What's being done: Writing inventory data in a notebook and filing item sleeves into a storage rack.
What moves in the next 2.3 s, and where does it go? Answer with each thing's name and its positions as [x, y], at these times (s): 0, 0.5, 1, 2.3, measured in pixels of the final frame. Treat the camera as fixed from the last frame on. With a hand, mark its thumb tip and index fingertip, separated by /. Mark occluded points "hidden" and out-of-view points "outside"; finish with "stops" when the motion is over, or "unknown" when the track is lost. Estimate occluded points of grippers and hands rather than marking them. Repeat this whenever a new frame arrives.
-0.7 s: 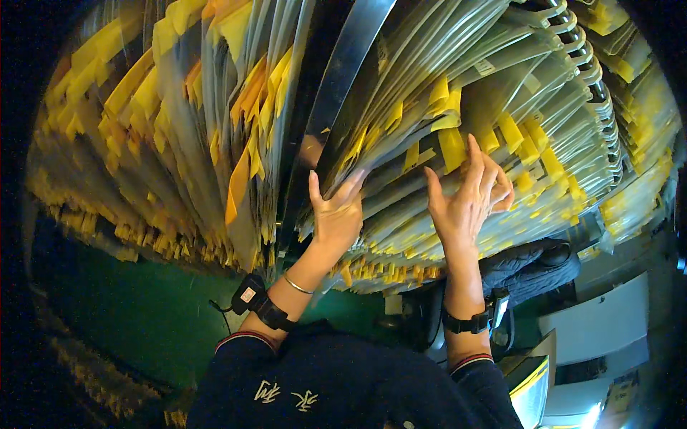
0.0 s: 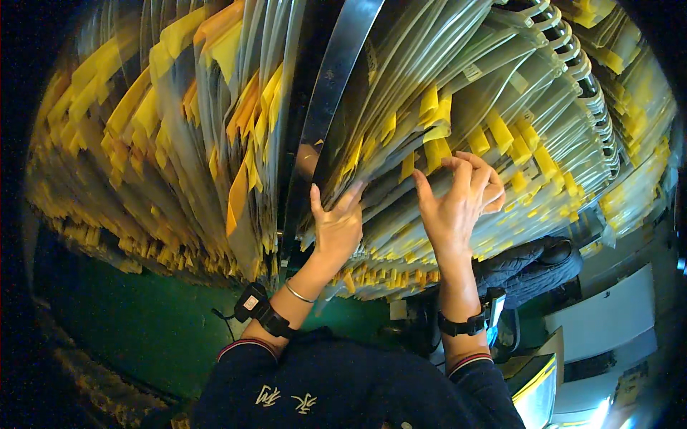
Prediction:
clear sleeve with yellow tab: [436, 154] [430, 153] [420, 155] [412, 150]
left hand: [358, 208]/[353, 213] [361, 212]/[355, 218] [373, 211]/[359, 215] [368, 200]/[354, 210]
right hand: [423, 175]/[444, 160] [409, 178]/[415, 167] [392, 189]/[419, 169] [399, 176]/[433, 167]

